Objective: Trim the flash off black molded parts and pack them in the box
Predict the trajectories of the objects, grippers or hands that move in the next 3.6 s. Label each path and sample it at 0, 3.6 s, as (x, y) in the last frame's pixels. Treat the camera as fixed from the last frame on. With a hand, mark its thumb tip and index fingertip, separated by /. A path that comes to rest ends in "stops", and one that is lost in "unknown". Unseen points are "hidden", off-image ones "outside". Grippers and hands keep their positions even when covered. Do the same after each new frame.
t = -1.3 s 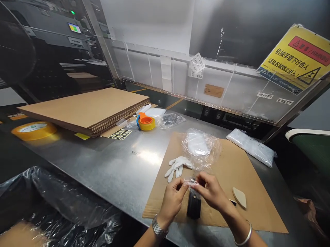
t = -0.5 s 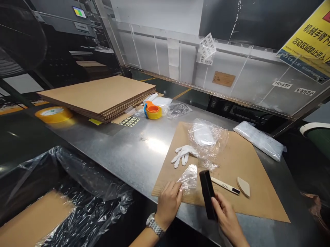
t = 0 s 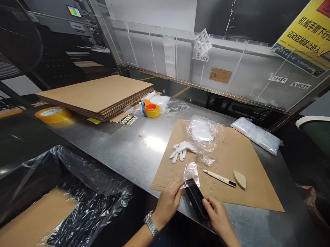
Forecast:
left hand: (181, 186)/(186, 183) (225, 178)/(224, 169)
right hand: (202, 199)/(200, 209) (231, 200)/(235, 177)

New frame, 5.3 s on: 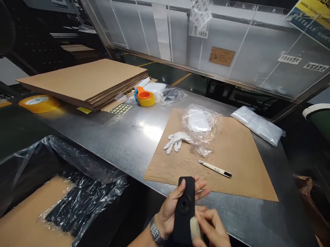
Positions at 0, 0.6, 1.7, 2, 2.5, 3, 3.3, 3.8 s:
black molded plastic part: (185, 208) (185, 231) (179, 208) (180, 202) (186, 218) (186, 217) (183, 221) (181, 207)
beige wedge-shaped block: (195, 229) (191, 208) (189, 221) (183, 221) (196, 182) (230, 159) stops
cream-handled trimming knife: (215, 169) (215, 169) (215, 169) (215, 169) (215, 169) (215, 169) (215, 169) (208, 167)
left hand: (186, 181)/(198, 179) (183, 188)/(207, 202) (173, 177)/(185, 175) (176, 178)/(185, 186) (188, 191)/(193, 185) (193, 200)/(193, 197) (195, 198)/(196, 198) (177, 185)/(194, 203)
right hand: (200, 225)/(198, 205) (197, 219)/(188, 200) (192, 235)/(184, 213) (187, 231)/(181, 210) (199, 190)/(196, 174) (225, 159)/(226, 156) (192, 203)/(189, 192) (210, 170)/(209, 168)

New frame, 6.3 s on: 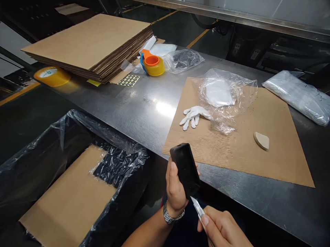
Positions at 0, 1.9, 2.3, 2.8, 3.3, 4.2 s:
cream-handled trimming knife: (205, 221) hidden (218, 199) (229, 212) (229, 213) (231, 210)
left hand: (173, 161)/(187, 159) (165, 166)/(178, 158) (177, 158)/(193, 163) (175, 160)/(193, 162) (174, 161)/(194, 163) (178, 158)/(196, 165)

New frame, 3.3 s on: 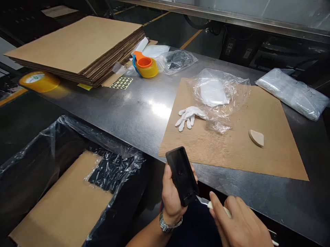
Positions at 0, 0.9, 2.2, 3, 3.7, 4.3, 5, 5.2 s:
black molded plastic part: (182, 176) (185, 175) hidden (202, 176) (214, 197) (219, 205) (215, 202) (211, 198)
cream-handled trimming knife: (226, 212) (227, 209) (216, 208) (244, 148) stops
right hand: (215, 209)/(212, 194) (216, 208)/(213, 191) (212, 197)/(210, 218) (220, 173)/(215, 166) (211, 182)/(208, 175) (227, 165)/(222, 167) (216, 185)/(214, 170) (212, 197)/(213, 174)

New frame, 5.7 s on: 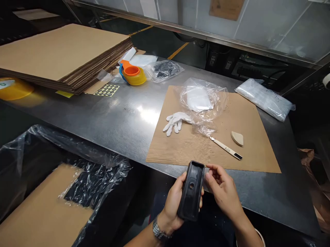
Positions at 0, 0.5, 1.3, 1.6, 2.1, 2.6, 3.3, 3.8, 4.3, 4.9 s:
black molded plastic part: (191, 191) (194, 188) (200, 156) (201, 148) (200, 150) (200, 150) (200, 150) (200, 150) (197, 174) (198, 173)
small clear plastic bag: hidden hidden hidden hidden hidden (200, 132) (200, 135) (194, 139) (189, 140) (195, 154)
left hand: (187, 172)/(202, 188) (187, 170)/(199, 183) (200, 147)/(197, 141) (199, 146)/(195, 136) (188, 135)/(188, 128) (199, 119)/(199, 124) (199, 138)/(197, 144) (184, 138)/(189, 136) (184, 148)/(188, 147) (194, 168)/(198, 165)
right hand: (207, 174)/(205, 171) (199, 182)/(203, 175) (224, 128)/(221, 126) (202, 104)/(202, 101) (200, 102)/(199, 100) (209, 121)/(203, 130) (198, 141)/(207, 144) (199, 145)/(200, 145) (205, 170)/(203, 176) (205, 173)/(204, 172)

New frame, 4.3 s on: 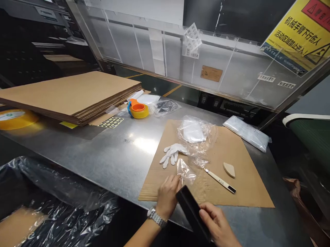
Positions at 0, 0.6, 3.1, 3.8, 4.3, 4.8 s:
small clear plastic bag: (185, 173) (191, 188) hidden hidden hidden hidden
black molded plastic part: hidden hidden outside (289, 154) (199, 209) (187, 231)
beige wedge-shaped block: (229, 169) (229, 169) (229, 169) (229, 169) (220, 184) (198, 218)
left hand: (180, 182)/(183, 180) (190, 205)/(193, 201) unknown
right hand: (201, 207)/(199, 215) (201, 211)/(199, 211) outside (302, 167)/(304, 153) (229, 168)/(226, 162) outside/(192, 226)

